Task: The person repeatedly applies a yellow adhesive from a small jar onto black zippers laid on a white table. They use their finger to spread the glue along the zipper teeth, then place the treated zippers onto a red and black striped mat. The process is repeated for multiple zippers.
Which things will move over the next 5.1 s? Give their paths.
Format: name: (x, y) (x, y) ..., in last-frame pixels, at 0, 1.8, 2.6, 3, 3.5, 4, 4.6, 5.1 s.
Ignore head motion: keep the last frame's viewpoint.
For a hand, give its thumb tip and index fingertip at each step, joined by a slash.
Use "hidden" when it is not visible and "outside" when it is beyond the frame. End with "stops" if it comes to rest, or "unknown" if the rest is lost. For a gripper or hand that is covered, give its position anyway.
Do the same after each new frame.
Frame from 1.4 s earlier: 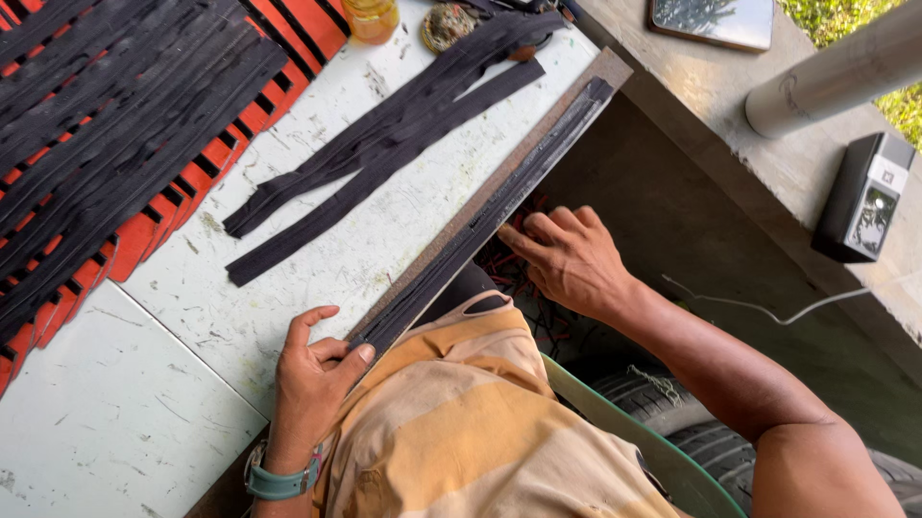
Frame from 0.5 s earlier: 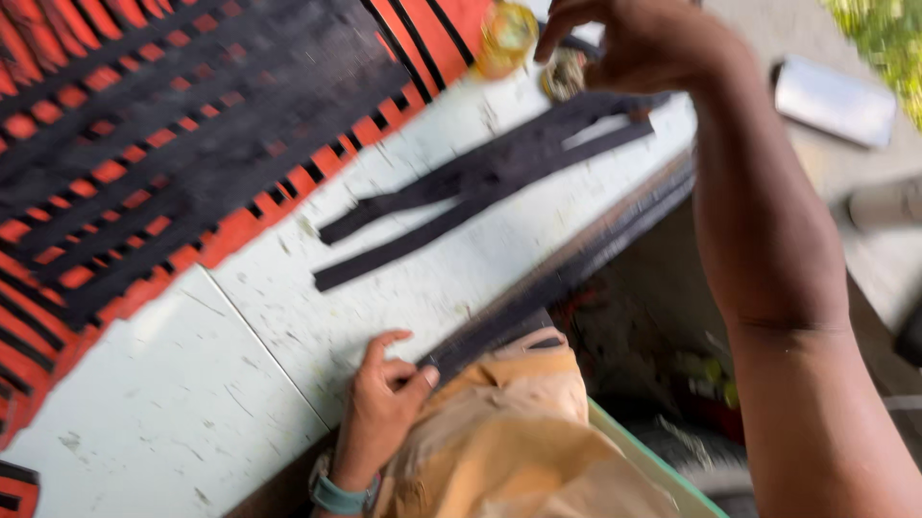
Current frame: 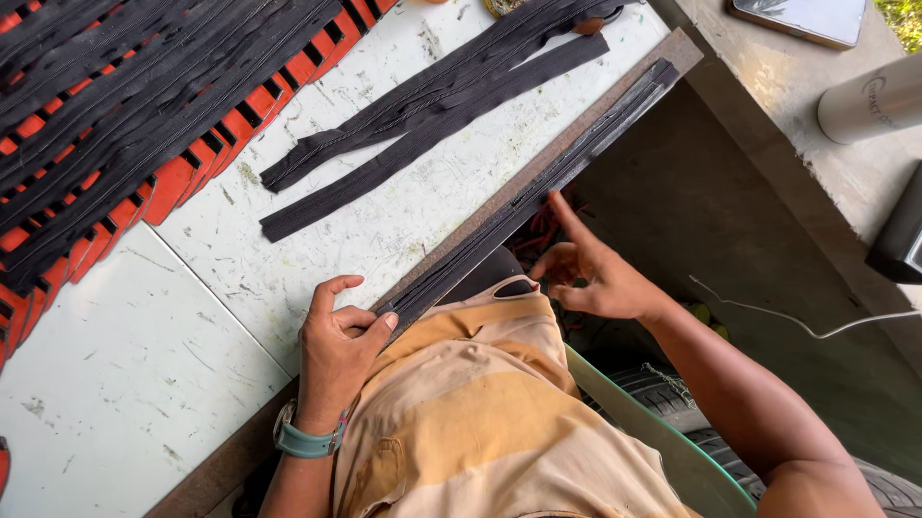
black zipper: (530, 197) (530, 200) (536, 195) (537, 195) (533, 194) (536, 205) (362, 85) outside
left hand: (391, 317)/(361, 280) (391, 320)/(359, 281) (394, 326)/(363, 283) (391, 325)/(359, 284) (392, 321)/(364, 277) (394, 322)/(368, 282) (118, 289)/(62, 252) outside
right hand: (555, 300)/(552, 200) (481, 99)/outside (468, 356)/(429, 316) (459, 359)/(428, 309) (676, 119)/(672, 76) (693, 89)/(691, 30) outside outside

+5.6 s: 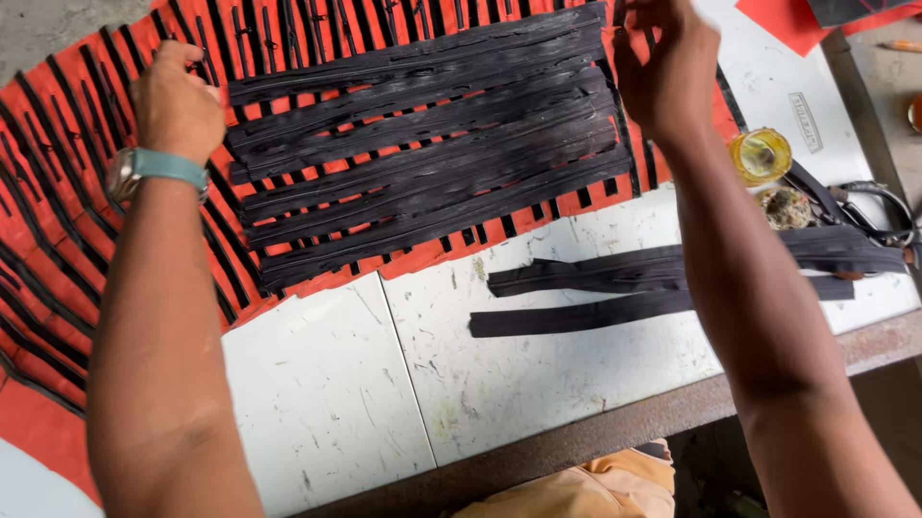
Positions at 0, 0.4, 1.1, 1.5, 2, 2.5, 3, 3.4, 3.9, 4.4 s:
black zipper: (655, 304) (655, 304) (722, 350) (726, 349) (674, 367) (661, 391) (639, 381) (657, 373) (659, 366) (638, 358)
left hand: (208, 90)/(189, 56) (294, 181)/(294, 160) (692, 474)/(672, 462) (572, 447)/(568, 429) (550, 438)/(533, 429) (539, 449)/(527, 426) (514, 424)/(509, 403) (513, 427)/(506, 407) (499, 420)/(492, 393) unknown
right hand: (623, 57)/(633, 11) (546, 315)/(535, 279) (829, 470)/(917, 372) outside (879, 358)/outside (855, 237)/(822, 170) (833, 183)/(767, 148) outside outside (915, 360)/outside

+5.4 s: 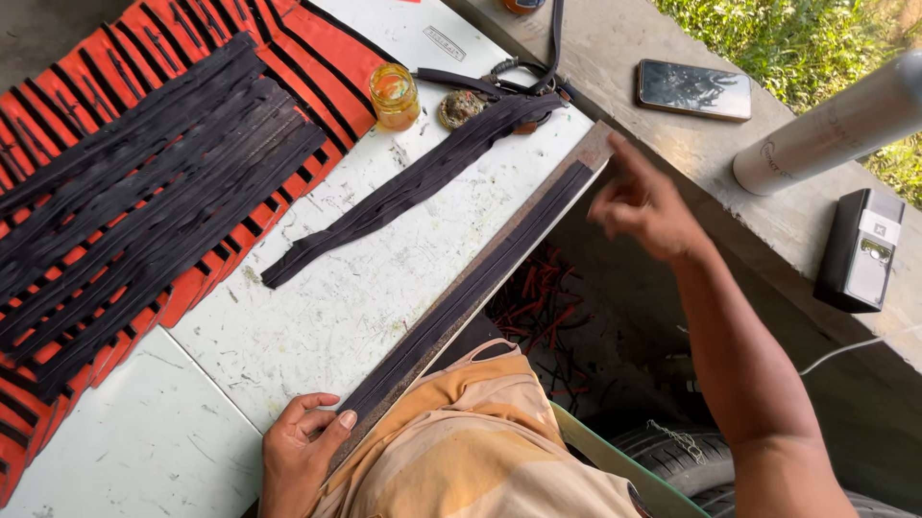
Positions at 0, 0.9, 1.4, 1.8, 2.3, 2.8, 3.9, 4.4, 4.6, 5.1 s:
black zipper: (473, 292) (466, 289) (464, 294) (462, 291) (470, 314) (476, 291) (460, 282) (456, 289) stops
right hand: (606, 212)/(614, 134) (562, 298)/(537, 227) (530, 325)/(511, 248) (521, 328)/(493, 278) (455, 91)/(402, 90) (471, 103)/(411, 107) (474, 400)/(437, 327) (457, 408)/(418, 354) (446, 407)/(412, 355) (423, 432)/(374, 407)

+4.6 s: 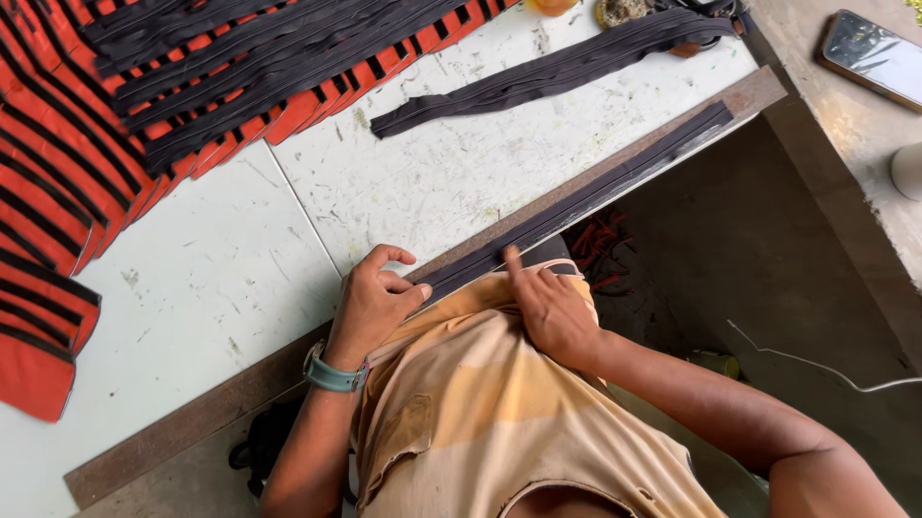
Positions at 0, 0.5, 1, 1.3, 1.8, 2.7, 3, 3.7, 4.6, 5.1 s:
black zipper: (573, 203) (572, 204) (573, 204) (573, 201) (579, 200) (565, 213) (569, 205) (579, 201) (577, 202) (678, 171)
left hand: (425, 288)/(410, 262) (423, 290)/(408, 264) (421, 291)/(405, 264) (424, 287)/(408, 262) (428, 287)/(413, 263) (425, 288)/(411, 264) (422, 288)/(408, 265) (426, 289)/(410, 268) (428, 284)/(412, 254) (594, 223)/(602, 126)
right hand: (515, 313)/(508, 251) (486, 328)/(454, 287) (486, 325)/(458, 285) (549, 283)/(525, 243) (601, 262)/(583, 209) outside outside (627, 268)/(625, 194) (526, 297)/(504, 266) (586, 190)/(570, 57)

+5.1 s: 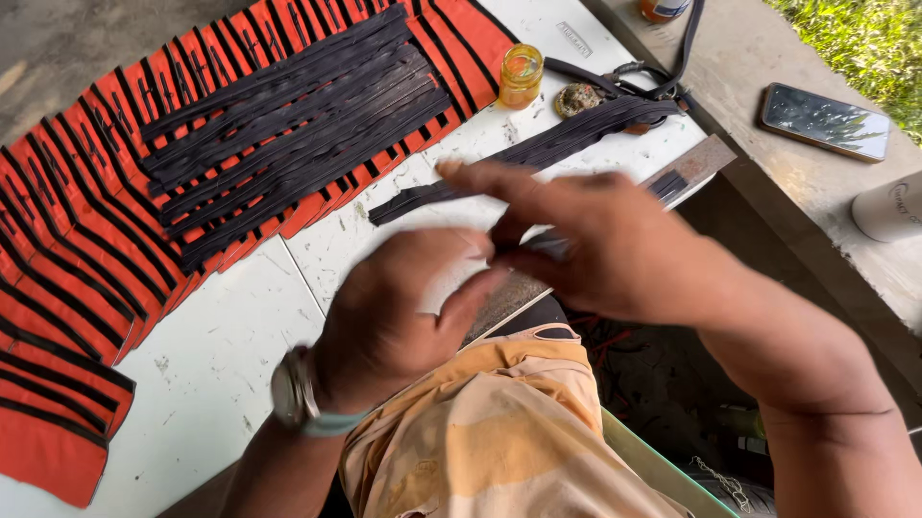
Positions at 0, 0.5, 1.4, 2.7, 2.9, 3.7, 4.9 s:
black zipper: (555, 245) (604, 149) (559, 254) (555, 257) (549, 253) (557, 246) (550, 265)
left hand: (504, 291)/(477, 224) (489, 265)/(480, 181) (443, 336)/(425, 295) (426, 345)/(404, 310) stops

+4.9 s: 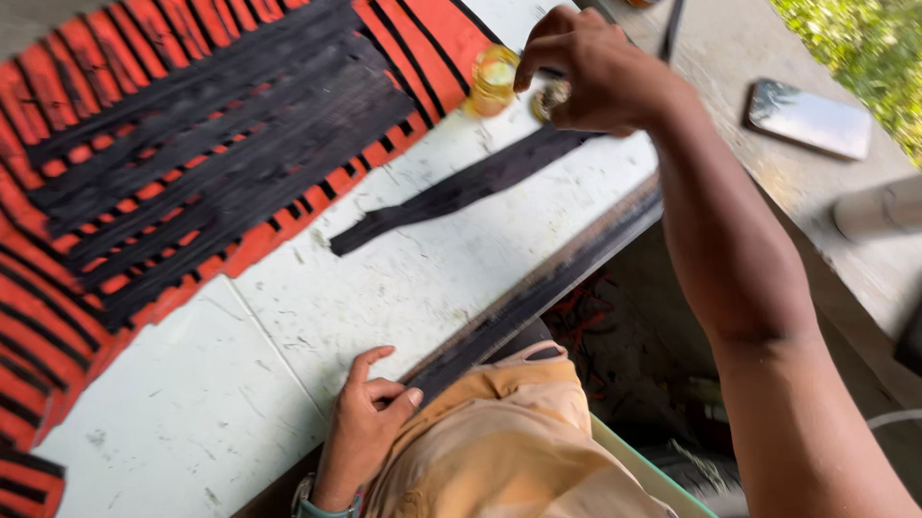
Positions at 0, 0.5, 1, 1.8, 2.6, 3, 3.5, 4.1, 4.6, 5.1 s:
black zipper: (545, 292) (548, 273) (553, 274) (548, 281) (530, 300) (541, 284) stops
right hand: (564, 114)/(520, 79) (607, 338)/(609, 239) (575, 371)/(551, 288) (521, 389)/(507, 321) (521, 93)/(505, 77) (512, 402)/(501, 295) (496, 429)/(455, 364) (477, 416)/(440, 379) (517, 376)/(477, 343) (656, 257)/(622, 230)

